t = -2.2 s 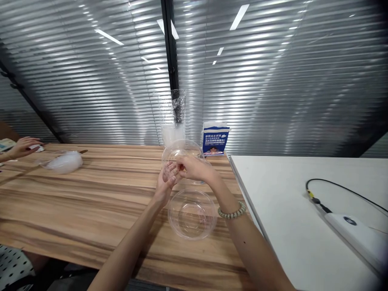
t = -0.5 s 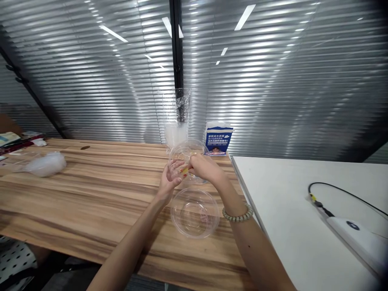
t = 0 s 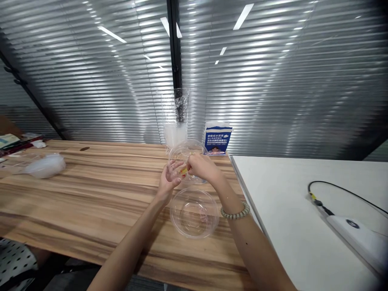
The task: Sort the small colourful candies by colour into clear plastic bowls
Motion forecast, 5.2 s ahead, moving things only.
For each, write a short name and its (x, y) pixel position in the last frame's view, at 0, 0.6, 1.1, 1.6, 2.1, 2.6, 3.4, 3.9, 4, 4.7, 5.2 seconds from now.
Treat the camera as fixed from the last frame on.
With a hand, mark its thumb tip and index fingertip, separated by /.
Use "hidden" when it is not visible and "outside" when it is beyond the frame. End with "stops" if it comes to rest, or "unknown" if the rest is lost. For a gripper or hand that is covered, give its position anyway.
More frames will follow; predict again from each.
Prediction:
right hand: (192, 169)/(190, 171) (187, 160)/(186, 162) (190, 158)/(189, 159) (190, 184)/(186, 185) (191, 185)/(188, 187) (192, 185)/(188, 186) (192, 168)/(188, 169) (191, 172)/(186, 174) (192, 172)/(187, 174) (193, 168)/(186, 170) (192, 170)/(188, 172)

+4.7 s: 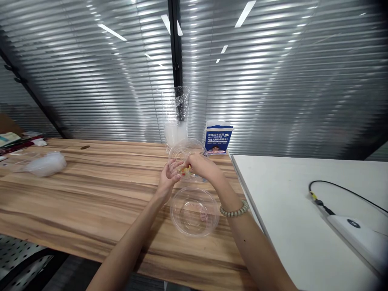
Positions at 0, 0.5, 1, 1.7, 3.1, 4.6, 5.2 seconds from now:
right hand: (194, 166)/(187, 168) (192, 169)/(188, 170) (187, 166)/(185, 166) (188, 159)/(190, 161) (193, 169)/(189, 170) (200, 183)/(196, 178) (198, 166)/(193, 165)

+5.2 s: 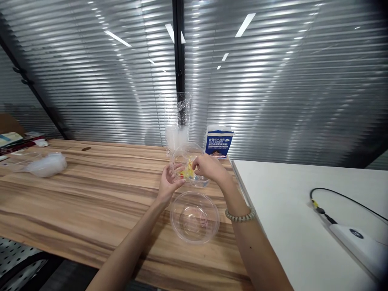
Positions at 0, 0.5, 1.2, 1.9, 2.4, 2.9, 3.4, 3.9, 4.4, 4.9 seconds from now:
left hand: (185, 180)/(174, 164) (185, 180)/(175, 164) (186, 181)/(176, 165) (186, 181)/(176, 165) (185, 180)/(175, 164) (186, 180)/(176, 164) (184, 179)/(175, 164) (178, 174)/(171, 162) (181, 177)/(172, 163) (183, 179)/(174, 164)

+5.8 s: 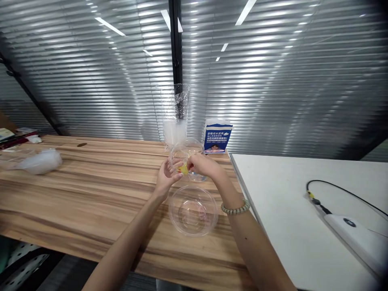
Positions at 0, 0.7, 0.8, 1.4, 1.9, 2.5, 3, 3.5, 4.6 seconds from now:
left hand: (182, 174)/(173, 159) (182, 173)/(171, 158) (181, 172)/(171, 158) (183, 174)/(173, 160) (178, 172)/(171, 158) (177, 174)/(173, 157) (175, 168)/(170, 158) (178, 169)/(171, 160) (174, 171)/(171, 155)
right hand: (194, 170)/(189, 171) (192, 163)/(188, 166) (193, 165)/(187, 168) (194, 169)/(191, 172) (191, 167)/(190, 168) (193, 154)/(189, 153) (189, 149)/(184, 153) unknown

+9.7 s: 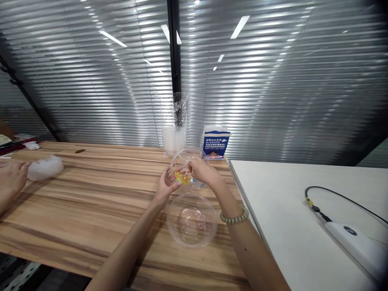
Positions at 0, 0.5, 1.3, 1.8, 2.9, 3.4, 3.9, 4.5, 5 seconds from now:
left hand: (181, 183)/(174, 165) (181, 183)/(174, 165) (173, 177)/(170, 164) (174, 179)/(172, 163) stops
right hand: (195, 171)/(190, 172) (193, 173)/(191, 177) (186, 176)/(184, 180) (185, 173)/(180, 176) (187, 174)/(185, 177) (185, 172)/(183, 175) (184, 170)/(183, 174) (190, 183)/(187, 183) (187, 172)/(183, 174)

